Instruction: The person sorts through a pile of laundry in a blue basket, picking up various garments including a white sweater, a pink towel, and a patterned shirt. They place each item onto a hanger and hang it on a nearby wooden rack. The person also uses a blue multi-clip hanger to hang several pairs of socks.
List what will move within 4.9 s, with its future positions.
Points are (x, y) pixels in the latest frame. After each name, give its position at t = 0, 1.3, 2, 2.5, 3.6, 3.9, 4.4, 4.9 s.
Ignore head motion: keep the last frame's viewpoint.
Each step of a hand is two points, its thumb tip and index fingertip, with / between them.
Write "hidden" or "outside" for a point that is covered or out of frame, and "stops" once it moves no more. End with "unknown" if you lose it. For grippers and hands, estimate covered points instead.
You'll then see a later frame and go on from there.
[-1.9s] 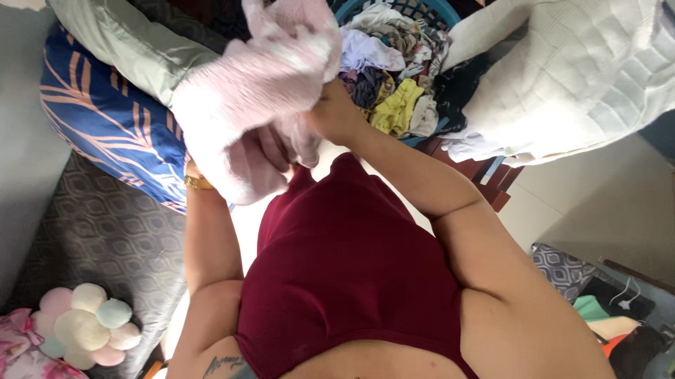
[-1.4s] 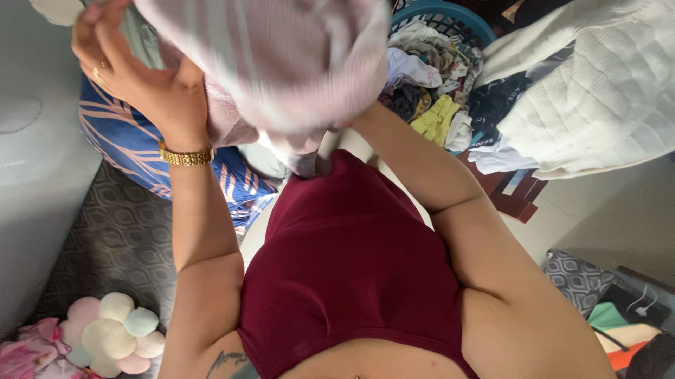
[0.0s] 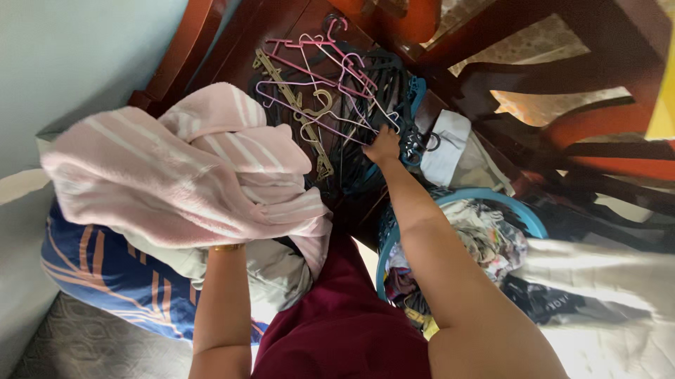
pink striped towel: (190, 174) (190, 328) outside (354, 359) outside outside outside outside
lilac plastic hanger: hidden (279, 207) outside (319, 365) (413, 341) (439, 365) outside outside
left hand: (224, 166)/(204, 150) (171, 351)/(172, 303) outside/(327, 356) (421, 341)/(395, 309) outside/(306, 366) outside/(252, 330) (207, 343)/(179, 327) outside
right hand: (363, 149)/(383, 125) (368, 318)/(361, 311) outside outside outside outside outside outside

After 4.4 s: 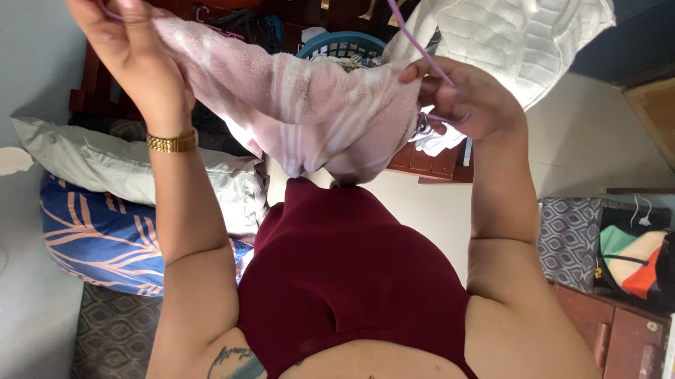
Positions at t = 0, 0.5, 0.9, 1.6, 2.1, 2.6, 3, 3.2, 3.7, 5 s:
pink striped towel: (301, 105) (365, 114) (460, 137) (556, 176) (589, 191) (607, 197) (568, 170) (557, 158) (550, 182) (546, 181)
lilac plastic hanger: (417, 44) (493, 110) (567, 154) outside outside outside (674, 190) (657, 183) (663, 189) (651, 164)
left hand: outside outside outside (487, 68)/(437, 40) (593, 198)/(589, 173) (621, 141)/(621, 134) (592, 102)/(591, 106) (571, 102)/(592, 122) (522, 111)/(521, 112) (539, 151)/(563, 133)
right hand: (449, 98)/(415, 81) (488, 131)/(497, 76) (601, 152)/(648, 126) outside outside outside (614, 222)/(647, 229) (588, 225)/(623, 226) (593, 229)/(631, 240) (586, 217)/(607, 215)

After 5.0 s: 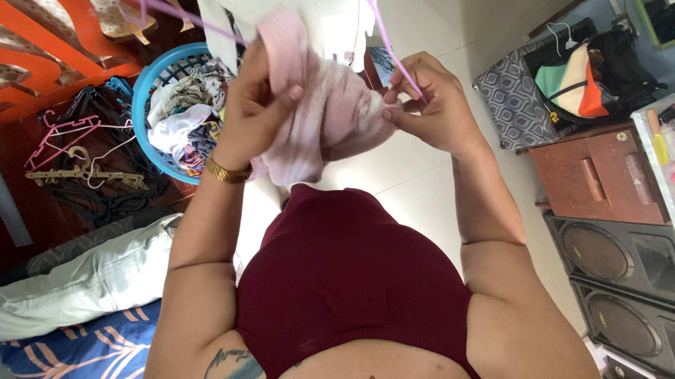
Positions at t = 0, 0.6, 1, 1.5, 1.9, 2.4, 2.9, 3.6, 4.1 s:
pink striped towel: (322, 105) (288, 92) (315, 101) (347, 64) outside outside outside outside (304, 36)
lilac plastic hanger: (382, 32) (407, 13) (485, 8) outside outside outside outside outside hidden
blue laundry basket: (192, 114) (192, 114) (192, 114) (192, 114) (192, 114) (192, 114) (192, 114) (192, 114) (199, 128)
left hand: (289, 83)/(288, 55) (181, 41)/(139, 16) (231, 71)/(216, 42) (281, 84)/(265, 56) (277, 35)/(256, 7) outside (305, 1)/outside (269, 156)/(239, 144) (245, 193)/(212, 196)
right hand: (390, 110)/(399, 99) (459, 87)/(465, 93) (497, 30)/(510, 42) outside outside outside outside (298, 100)/(285, 78) (307, 166)/(297, 141)

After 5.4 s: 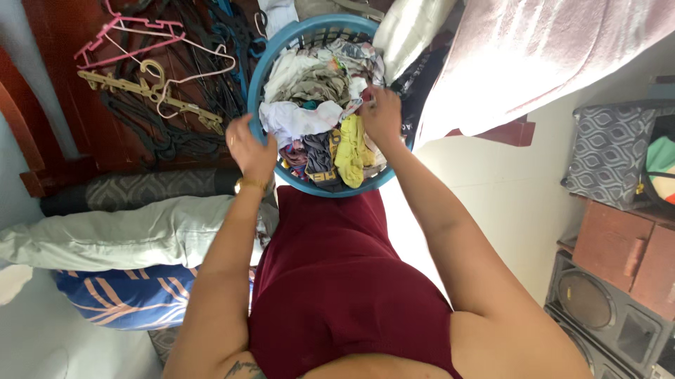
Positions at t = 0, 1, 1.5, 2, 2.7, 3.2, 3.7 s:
pale lavender garment: (298, 118) (283, 118) (331, 135) (352, 175) stops
pink and white patterned garment: (364, 97) (412, 113) (473, 132) (370, 92) (391, 94) (414, 82) (414, 82)
camouflage shirt: (316, 82) (316, 82) (316, 82) (316, 82) (353, 109) (339, 120) (394, 124)
small white cloth: (285, 74) (285, 74) (285, 74) (285, 74) (285, 74) (294, 90) (326, 109)
left hand: (271, 135)/(249, 113) (258, 113)/(266, 92) (309, 128)/(320, 100) (304, 106)/(267, 81) (359, 130)/(350, 127) (317, 105)/(296, 83) (343, 135)/(321, 111)
right hand: (364, 107)/(372, 90) (463, 109)/(455, 93) (532, 158)/(545, 67) (361, 129)/(370, 90) (373, 149)/(392, 106) (351, 152)/(354, 136) (451, 115)/(462, 97)

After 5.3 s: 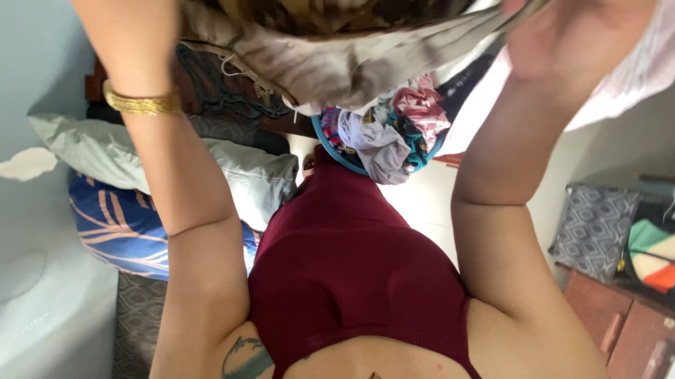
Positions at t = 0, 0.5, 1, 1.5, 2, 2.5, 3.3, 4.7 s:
camouflage shirt: hidden (288, 37) (258, 52) (170, 39) (76, 22) (108, 61) (110, 173) (392, 31)
black plastic hanger: hidden hidden hidden hidden (214, 71) (204, 64) (243, 78) (455, 72)
small pale blue hanger: hidden hidden hidden hidden hidden (265, 88) (234, 59) (512, 144)

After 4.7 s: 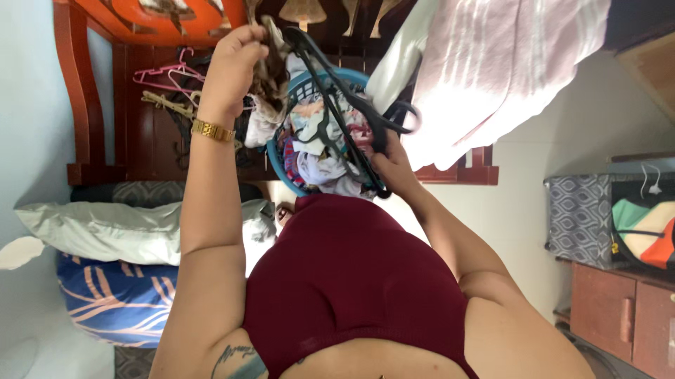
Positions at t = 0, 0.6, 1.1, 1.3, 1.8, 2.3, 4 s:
camouflage shirt: (269, 84) (315, 91) (315, 79) (314, 76) (301, 88) (302, 69) (322, 88)
black plastic hanger: (353, 105) (455, 26) (455, 63) (429, 71) (392, 104) (380, 77) (352, 37)
left hand: (263, 42)/(270, 37) (237, 91)/(219, 23) (207, 3)/outside (243, 20)/(235, 0) (296, 25)/(285, 27) outside (280, 135)/(276, 65)
right hand: (371, 153)/(367, 136) (409, 44)/(426, 43) (419, 75)/(441, 62) (408, 89)/(412, 92) (402, 126)/(399, 138) (379, 92)/(380, 115) outside

